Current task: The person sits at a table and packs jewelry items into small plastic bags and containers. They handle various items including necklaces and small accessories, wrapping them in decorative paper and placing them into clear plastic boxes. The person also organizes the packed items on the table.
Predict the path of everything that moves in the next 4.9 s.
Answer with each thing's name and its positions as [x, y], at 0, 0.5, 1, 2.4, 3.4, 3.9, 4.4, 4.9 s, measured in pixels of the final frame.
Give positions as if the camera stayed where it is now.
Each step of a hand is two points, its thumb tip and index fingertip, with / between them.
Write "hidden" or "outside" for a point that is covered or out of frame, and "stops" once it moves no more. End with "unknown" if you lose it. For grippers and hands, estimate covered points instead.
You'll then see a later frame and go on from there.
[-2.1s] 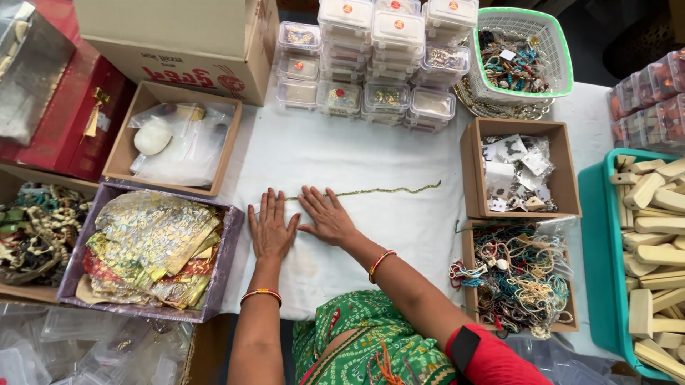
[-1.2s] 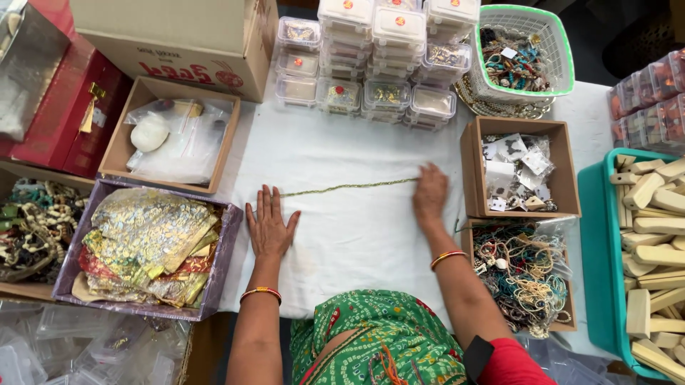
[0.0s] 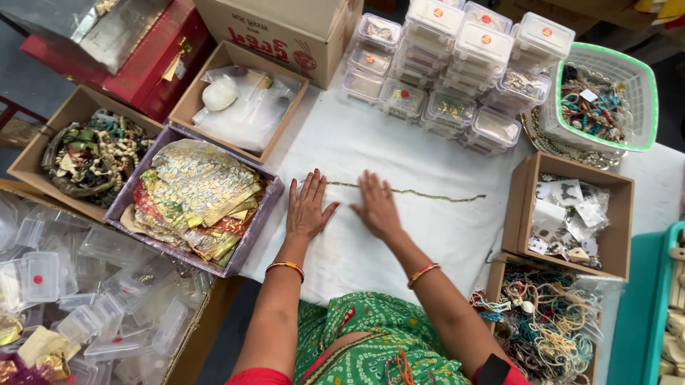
green beaded necklace: [398, 191] [397, 194] [401, 194] [418, 232] [375, 235] [391, 206] [382, 211] [394, 213]
left hand: [338, 203]/[323, 175] [331, 196]/[323, 176] [314, 189]/[320, 170] [370, 220]/[371, 217] [369, 207]/[369, 212] [386, 201]/[394, 205] [380, 199]/[380, 208] [397, 205]/[395, 215]
right hand: [355, 201]/[366, 174] [466, 213]/[472, 203] [432, 202]/[434, 187] [376, 245]/[369, 236] [371, 240]/[371, 238] [396, 199]/[392, 203] [395, 214]/[390, 204] [401, 209]/[399, 208]

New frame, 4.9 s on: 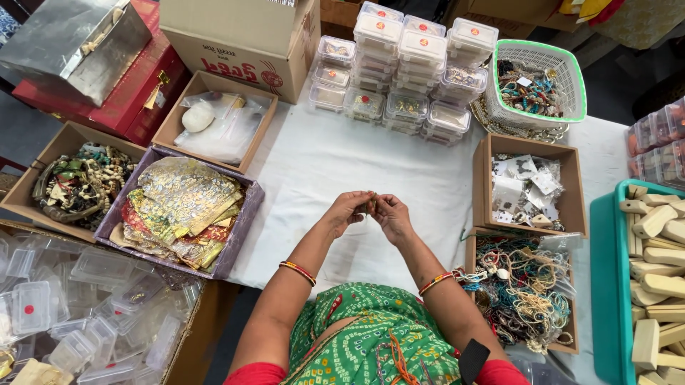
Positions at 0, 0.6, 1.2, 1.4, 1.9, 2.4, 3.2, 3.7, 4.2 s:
green beaded necklace: [371, 202] [368, 206] [370, 202] [367, 215] [366, 214] [372, 213] stops
left hand: [371, 192]/[371, 202] [367, 197]/[372, 207] [370, 203]/[367, 208] [368, 205]/[365, 210] [299, 149]/[290, 141] [231, 134]/[223, 121] [223, 130]/[221, 128] [221, 128]/[221, 123] [204, 123]/[199, 114]
right hand: [378, 199]/[377, 198] [368, 213]/[368, 210] [369, 211]/[364, 193] [369, 211]/[366, 198] [369, 213]/[366, 208] [375, 213]/[372, 207] stops

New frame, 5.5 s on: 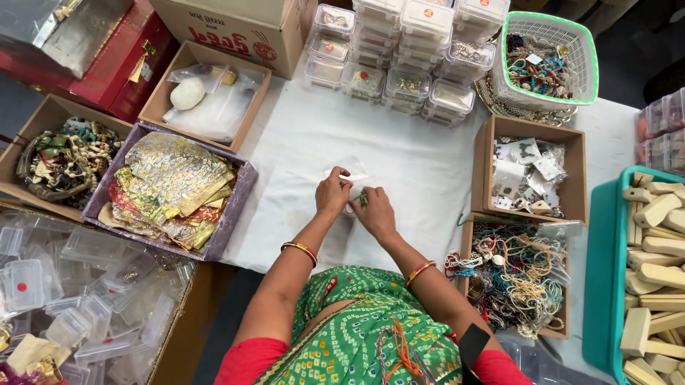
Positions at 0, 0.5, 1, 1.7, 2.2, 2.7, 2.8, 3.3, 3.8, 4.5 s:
green beaded necklace: [363, 198] [361, 198] [362, 196] [363, 194] [361, 194] [370, 203] [364, 196] [364, 186] [372, 182] [387, 175]
small clear plastic bag: [351, 180] [353, 185] [353, 179] [359, 178] [348, 170] [345, 172] [345, 168] [353, 170] [363, 176] [391, 170]
left hand: [350, 183]/[346, 176] [349, 190]/[344, 180] [358, 190]/[357, 191] [348, 175]/[346, 171] [341, 176]/[345, 166] [339, 190]/[348, 180] [343, 195]/[353, 182] [357, 194]/[362, 177] [358, 179]/[368, 171] [372, 174]/[376, 164]
right hand: [353, 201]/[363, 192] [359, 202]/[362, 190] [364, 196]/[365, 195] [359, 204]/[362, 199] [355, 206]/[367, 182] [361, 208]/[360, 200] [357, 201]/[356, 195] [368, 193]/[362, 181] [367, 191]/[364, 181] [403, 175]/[407, 173]

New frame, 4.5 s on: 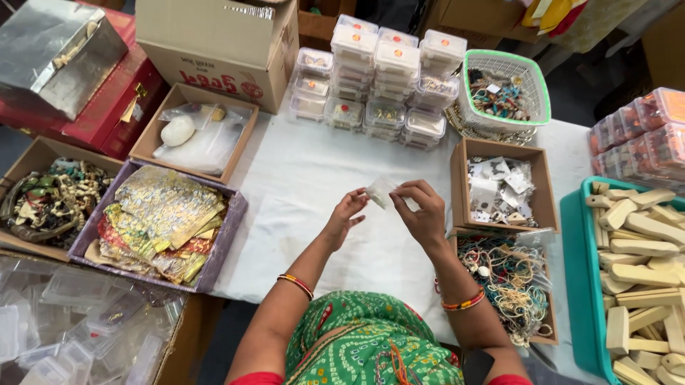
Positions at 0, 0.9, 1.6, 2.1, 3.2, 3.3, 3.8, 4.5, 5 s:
green beaded necklace: [377, 199] [403, 211] [378, 235] [367, 243] [374, 225] [375, 224] [378, 219] [375, 222] [377, 236]
small clear plastic bag: [380, 194] [406, 207] [387, 213] [370, 229] [374, 224] [379, 224] [378, 216] [375, 220] [378, 227]
left hand: [363, 199]/[365, 190] [398, 212]/[399, 186] [377, 215]/[372, 202] [367, 225]/[355, 199] [365, 225]/[367, 220] [372, 226]/[372, 222] [373, 211]/[373, 208] [373, 225]/[375, 203] [375, 219]/[376, 220]
right hand: [391, 196]/[394, 194] [427, 195]/[431, 194] [401, 213]/[402, 207] [384, 231]/[389, 213] [383, 229]/[381, 222] [382, 227]/[381, 217] [386, 219]/[385, 213] [384, 225]/[385, 221] [387, 224]/[385, 218]

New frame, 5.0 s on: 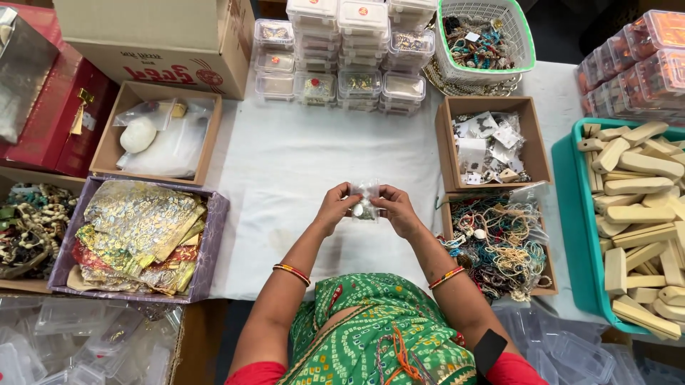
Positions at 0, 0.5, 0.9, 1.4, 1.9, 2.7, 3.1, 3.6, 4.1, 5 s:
green beaded necklace: [364, 212] [369, 206] [356, 203] hidden hidden hidden hidden hidden hidden [374, 192]
small clear plastic bag: [364, 202] [364, 203] [355, 200] [348, 203] [356, 200] [361, 190] [361, 189] [361, 189] [363, 190] [375, 189]
gold patterned pouch: [140, 218] [140, 218] [140, 218] [140, 218] [140, 218] [111, 241] [99, 258] [110, 249] [177, 183] [313, 176]
left hand: [360, 195]/[361, 196] [350, 194]/[358, 194] [353, 205]/[353, 193] [338, 213]/[344, 205] [211, 211]/[208, 209] [150, 251]/[153, 236] [186, 228]/[144, 219] [190, 261]/[159, 251] [214, 187]/[214, 181] [339, 206]/[332, 200]
right hand: [373, 198]/[370, 192] [376, 200]/[371, 194] [364, 206]/[361, 194] [352, 230]/[349, 205] [364, 212]/[356, 205] [368, 204]/[362, 193] [369, 205]/[362, 192] [369, 204]/[363, 192] [372, 206]/[365, 194] [379, 194]/[378, 188]

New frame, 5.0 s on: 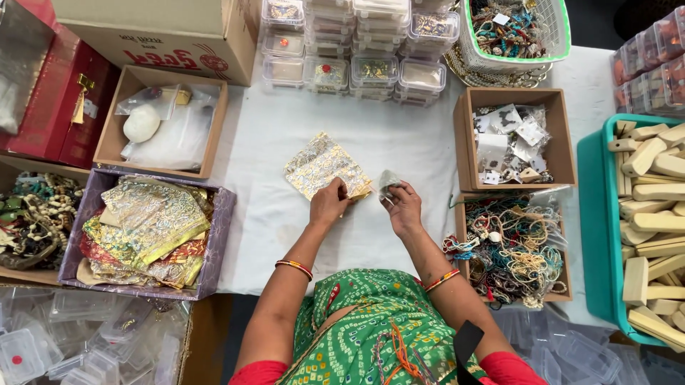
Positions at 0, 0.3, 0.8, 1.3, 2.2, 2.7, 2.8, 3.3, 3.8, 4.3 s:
small clear plastic bag: [389, 183] [383, 193] [368, 197] [355, 197] hidden hidden hidden hidden hidden hidden
gold patterned pouch: [325, 169] [327, 173] [326, 176] [325, 175] [331, 170] [326, 171] [328, 171] [326, 170] [337, 177] [337, 179]
left hand: [351, 200]/[344, 193] [346, 196]/[348, 194] [364, 206]/[356, 196] [345, 210]/[347, 191] [346, 212]/[349, 193] [348, 218]/[357, 203] [348, 220]/[358, 204] [348, 221]/[357, 206] [340, 161]/[325, 133] [344, 179]/[335, 154]
right hand: [392, 188]/[392, 182] [393, 196]/[391, 187] [370, 203]/[371, 198] [362, 211]/[354, 205] [342, 200]/[335, 186] [324, 177]/[321, 162] [322, 169]/[320, 157] [318, 169]/[315, 156] [322, 173]/[319, 152] [358, 232]/[358, 217]

